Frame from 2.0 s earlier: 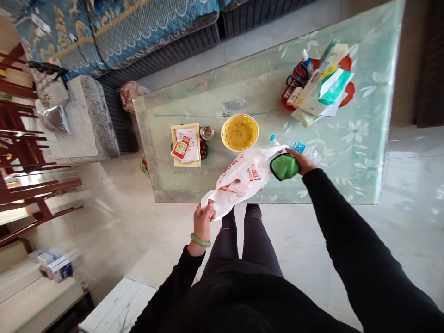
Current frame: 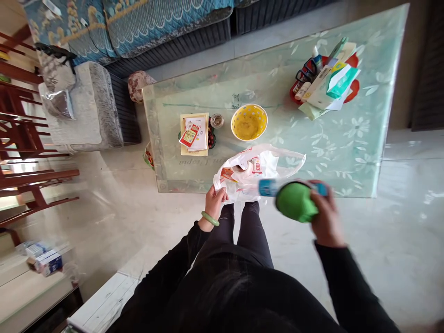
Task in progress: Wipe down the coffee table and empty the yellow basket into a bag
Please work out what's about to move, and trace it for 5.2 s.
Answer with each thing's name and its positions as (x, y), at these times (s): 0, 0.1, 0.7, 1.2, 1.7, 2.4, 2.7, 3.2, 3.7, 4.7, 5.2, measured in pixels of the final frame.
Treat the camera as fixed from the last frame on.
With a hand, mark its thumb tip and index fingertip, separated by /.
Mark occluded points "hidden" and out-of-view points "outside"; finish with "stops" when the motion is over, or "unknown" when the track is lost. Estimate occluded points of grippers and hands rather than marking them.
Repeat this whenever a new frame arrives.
green cloth with black edge: hidden (258, 196) (248, 192) (250, 193) (284, 188) (262, 208) (288, 203) (294, 194) (295, 140) (289, 155) (295, 153)
clear plastic bottle with blue label: hidden (247, 189) (236, 187) (245, 181) (246, 187) hidden hidden hidden hidden hidden hidden
left hand: (228, 185)/(227, 179) (228, 187)/(227, 180) (228, 190)/(227, 184) (228, 191)/(227, 184) (230, 189)/(229, 182) (262, 185)/(257, 176) (275, 177)/(271, 174) (260, 170)/(256, 181) (239, 177)/(235, 184) (245, 177)/(243, 183) (241, 182)/(241, 188)

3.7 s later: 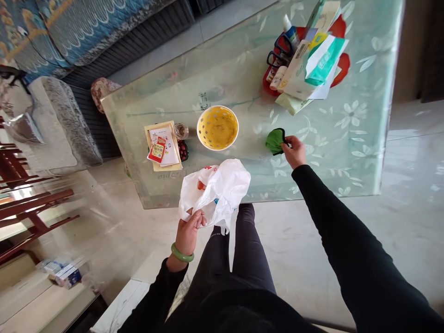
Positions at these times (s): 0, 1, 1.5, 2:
green cloth with black edge: (275, 141) (272, 157) (278, 155) (299, 125)
left hand: (201, 210)/(201, 215) (210, 207)/(213, 210) (208, 212)/(212, 214) (207, 203)/(208, 207)
right hand: (279, 142)/(280, 142) (277, 153)/(273, 151) (257, 162)/(263, 150) (284, 134)/(285, 121)

